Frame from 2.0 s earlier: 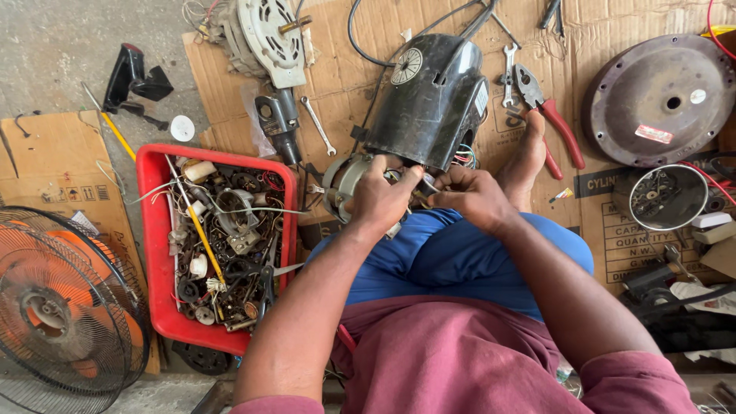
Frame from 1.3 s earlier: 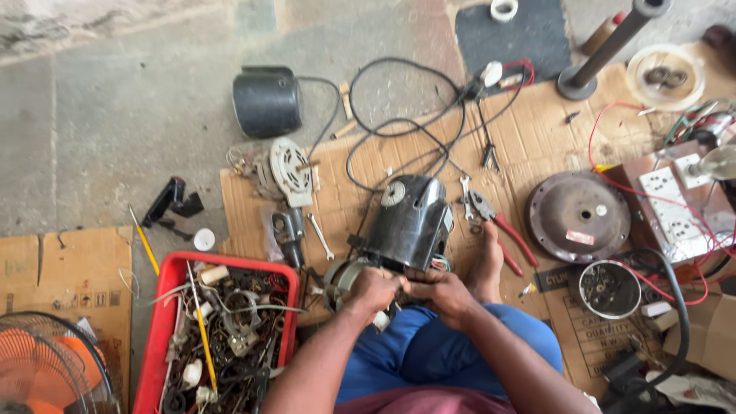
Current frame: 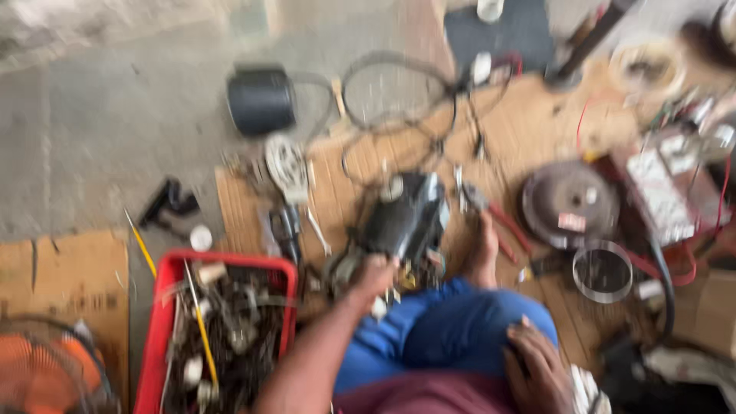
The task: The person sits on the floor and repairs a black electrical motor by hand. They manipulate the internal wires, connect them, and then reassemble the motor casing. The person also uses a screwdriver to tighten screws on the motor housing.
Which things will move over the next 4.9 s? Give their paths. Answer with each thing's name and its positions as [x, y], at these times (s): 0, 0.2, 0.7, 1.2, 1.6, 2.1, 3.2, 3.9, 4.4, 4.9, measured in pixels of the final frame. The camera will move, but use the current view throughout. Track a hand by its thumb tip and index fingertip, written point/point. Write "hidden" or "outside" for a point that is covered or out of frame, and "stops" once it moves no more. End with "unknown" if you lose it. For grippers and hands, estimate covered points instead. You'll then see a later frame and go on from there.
black motor casing: [403, 216] [403, 216] [403, 216] [403, 216] [403, 216] [403, 216] [403, 216] [403, 216] [411, 225] [421, 224]
roll of black electrical tape: hidden hidden hidden hidden [536, 372] [536, 372] [451, 277] [442, 287] [532, 374] [532, 374]
left hand: [397, 255]/[396, 269] [394, 272]/[397, 281] [399, 285]/[395, 276] [399, 271]/[395, 271] [392, 269]/[388, 267] [397, 273]/[396, 277] [396, 268]/[392, 270] [418, 302]/[429, 268] [434, 314]/[440, 284] [430, 307]/[426, 288]
right hand: [504, 348]/[513, 329] [492, 354]/[502, 332] [439, 284]/[438, 271] [444, 268]/[443, 254] [501, 266]/[502, 254] [525, 268]/[523, 258] [432, 290]/[441, 270] [434, 299]/[443, 275] [439, 210]/[454, 210] [445, 205]/[466, 213]

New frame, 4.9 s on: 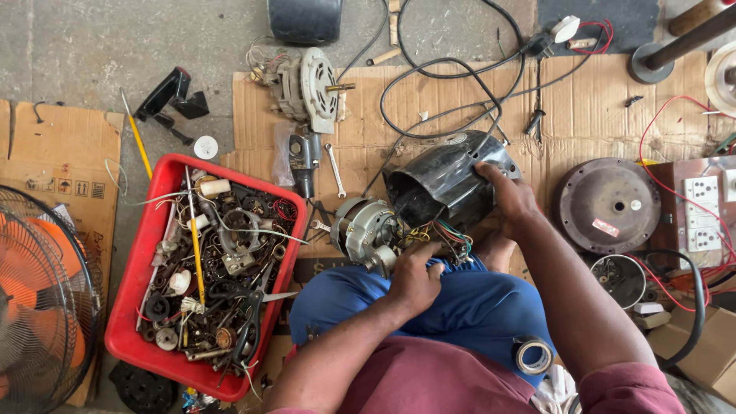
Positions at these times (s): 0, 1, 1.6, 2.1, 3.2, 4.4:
black motor casing: [453, 181] [463, 173] [458, 177] [461, 176] [470, 186] [498, 191]
left hand: [440, 267]/[440, 248] [476, 242]/[445, 223] [437, 219]/[452, 231] [476, 216]/[479, 231] [448, 201]/[472, 193] [465, 237]/[474, 237]
right hand: [480, 167]/[494, 179] [503, 173]/[489, 185] [506, 170]/[484, 174] [510, 166]/[491, 170] [524, 198]/[516, 179] [543, 187]/[564, 165]

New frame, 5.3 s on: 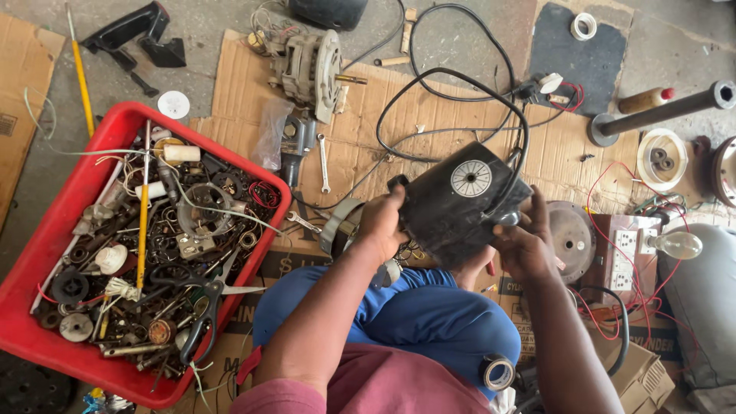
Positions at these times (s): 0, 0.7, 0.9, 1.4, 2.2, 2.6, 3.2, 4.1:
black motor casing: [462, 202] [433, 188] [416, 194] [407, 186] [435, 187] [440, 193] [416, 165] [437, 194]
grey metal motor with wires: [346, 229] [346, 229] [346, 229] [346, 229] [363, 229] [358, 225] [348, 223] [346, 237]
black power cord: [466, 78] [518, 126] [556, 161] [444, 89] stops
left hand: [398, 191]/[410, 195] [399, 192]/[393, 189] [380, 185]/[374, 183] [361, 178]/[361, 174] [393, 237]/[356, 191] [382, 241]/[339, 200] [372, 231]/[317, 218] [391, 220]/[384, 207]
right hand: [506, 232]/[535, 187] [504, 183]/[505, 179] [524, 205]/[524, 202] [451, 229]/[455, 207] [454, 207]/[438, 203] [464, 212]/[462, 206] [448, 158]/[444, 170] [447, 161]/[454, 173]

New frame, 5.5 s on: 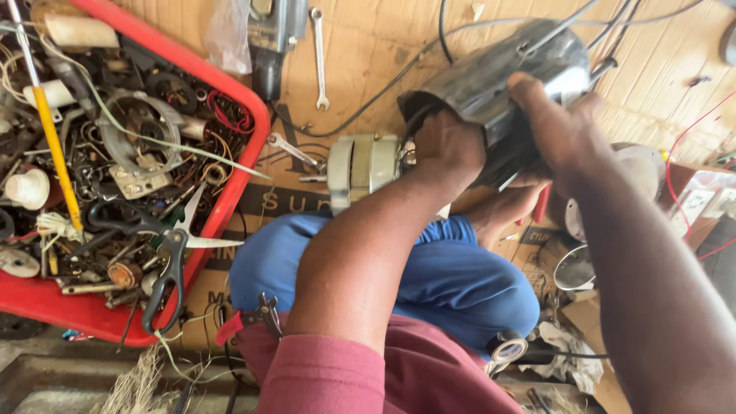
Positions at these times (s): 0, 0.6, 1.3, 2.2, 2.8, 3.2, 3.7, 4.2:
black motor casing: [506, 98] [510, 85] [507, 91] [493, 111] [511, 116] [532, 137] [507, 152] [503, 142]
left hand: [473, 135]/[471, 138] [479, 137]/[482, 125] [439, 97]/[430, 102] [511, 115]/[523, 76] [496, 124]/[505, 95] [493, 129]/[501, 103] [498, 148]/[511, 125] [480, 149]/[490, 127]
right hand: [517, 81]/[577, 98] [522, 72]/[585, 90] [515, 73]/[569, 97] [513, 124]/[554, 131] [521, 154]/[556, 141] [535, 182]/[584, 167] [497, 206]/[538, 182] [515, 190]/[545, 163]

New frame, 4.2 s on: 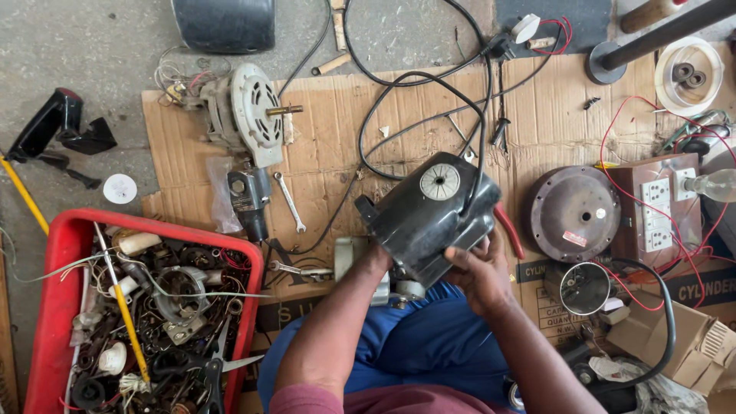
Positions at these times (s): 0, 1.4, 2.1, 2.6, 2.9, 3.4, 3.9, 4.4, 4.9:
black motor casing: [432, 216] [430, 177] [431, 183] [433, 183] [433, 177] [438, 175] [432, 184] stops
left hand: [432, 222]/[433, 202] [436, 224]/[438, 223] [408, 234]/[408, 224] [406, 225]/[403, 223] [411, 236]/[416, 223] [436, 227]/[429, 214] [429, 216]/[415, 207] [423, 246]/[412, 228] [400, 251]/[394, 239]
right hand: [452, 250]/[477, 216] [431, 168]/[494, 159] [434, 181]/[478, 171] [430, 185]/[487, 166] [425, 175]/[492, 160] [426, 175]/[494, 151] [423, 186]/[489, 166] [429, 186]/[488, 158] [438, 180]/[489, 168]

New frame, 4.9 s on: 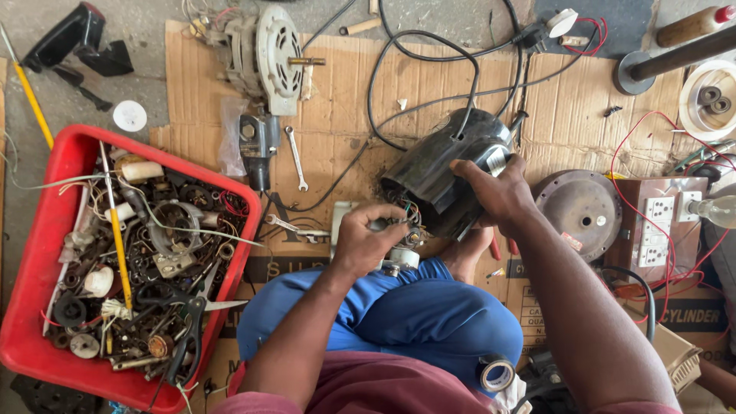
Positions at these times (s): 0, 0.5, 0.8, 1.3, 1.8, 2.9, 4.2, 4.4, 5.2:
black motor casing: [451, 169] [451, 169] [447, 170] [454, 185] [449, 219] [457, 209] [442, 214] [434, 208] [438, 190]
left hand: [406, 230]/[402, 218] [413, 231]/[382, 213] [429, 233]/[396, 226] [419, 204]/[431, 198] [426, 197]/[439, 191] [432, 211]/[454, 202] [350, 183]/[408, 179] [331, 184]/[391, 173] [343, 164]/[404, 157]
right hand: [457, 167]/[506, 167] [456, 163]/[507, 164] [454, 165]/[506, 165] [462, 224]/[507, 206] [457, 264]/[476, 235] [468, 265]/[465, 233] [455, 275]/[456, 244] [449, 272]/[450, 240] [460, 244]/[451, 218]

